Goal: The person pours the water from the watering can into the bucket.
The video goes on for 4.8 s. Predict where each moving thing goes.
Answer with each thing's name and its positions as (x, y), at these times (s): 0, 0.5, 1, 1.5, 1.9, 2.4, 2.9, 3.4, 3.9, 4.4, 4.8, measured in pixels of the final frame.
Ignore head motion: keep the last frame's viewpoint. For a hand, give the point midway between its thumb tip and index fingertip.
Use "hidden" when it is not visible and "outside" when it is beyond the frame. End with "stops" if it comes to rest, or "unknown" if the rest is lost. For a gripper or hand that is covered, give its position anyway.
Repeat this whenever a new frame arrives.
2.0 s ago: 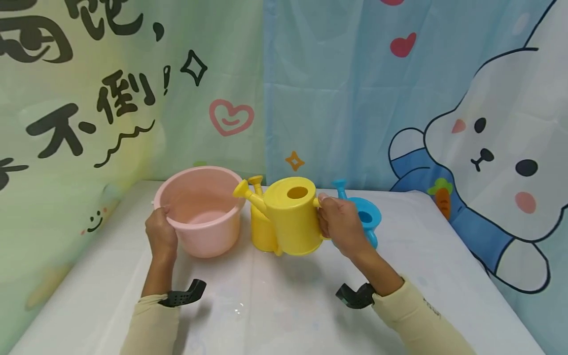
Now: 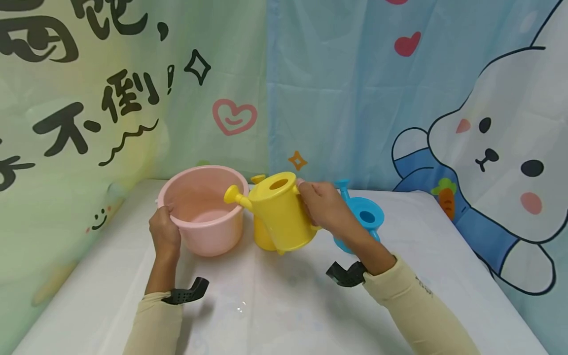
right hand: (308, 193) (301, 192) (305, 190) (298, 189) (297, 189) (294, 186) (295, 186) (294, 183) stops

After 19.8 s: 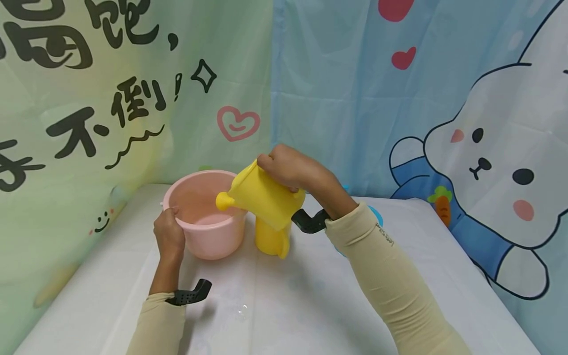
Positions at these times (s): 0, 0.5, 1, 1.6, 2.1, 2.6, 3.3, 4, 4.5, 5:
light yellow watering can: (265, 195) (264, 194) (264, 194) (263, 194) (265, 194) (267, 197) (267, 199) (267, 200) (274, 188) (294, 179)
right hand: (278, 168) (275, 168) (275, 167) (274, 167) (276, 168) (279, 172) (284, 178) (287, 183) (303, 179) (323, 180)

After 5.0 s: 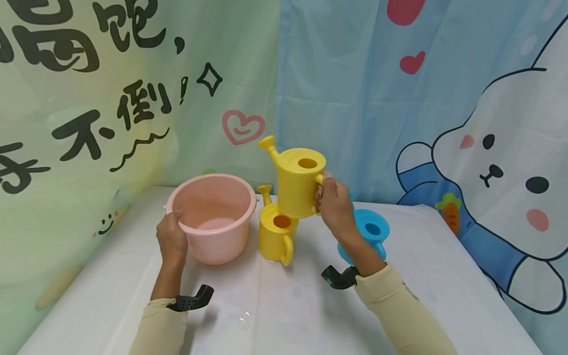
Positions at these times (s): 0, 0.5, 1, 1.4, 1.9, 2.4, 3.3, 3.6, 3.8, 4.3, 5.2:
light yellow watering can: (299, 183) (323, 190) (321, 210) (319, 227) (320, 232) (324, 235) (329, 239) stops
right hand: (329, 186) (344, 194) (341, 209) (339, 222) (337, 231) (341, 240) (346, 249) (346, 250) (350, 249) (372, 252) (383, 250)

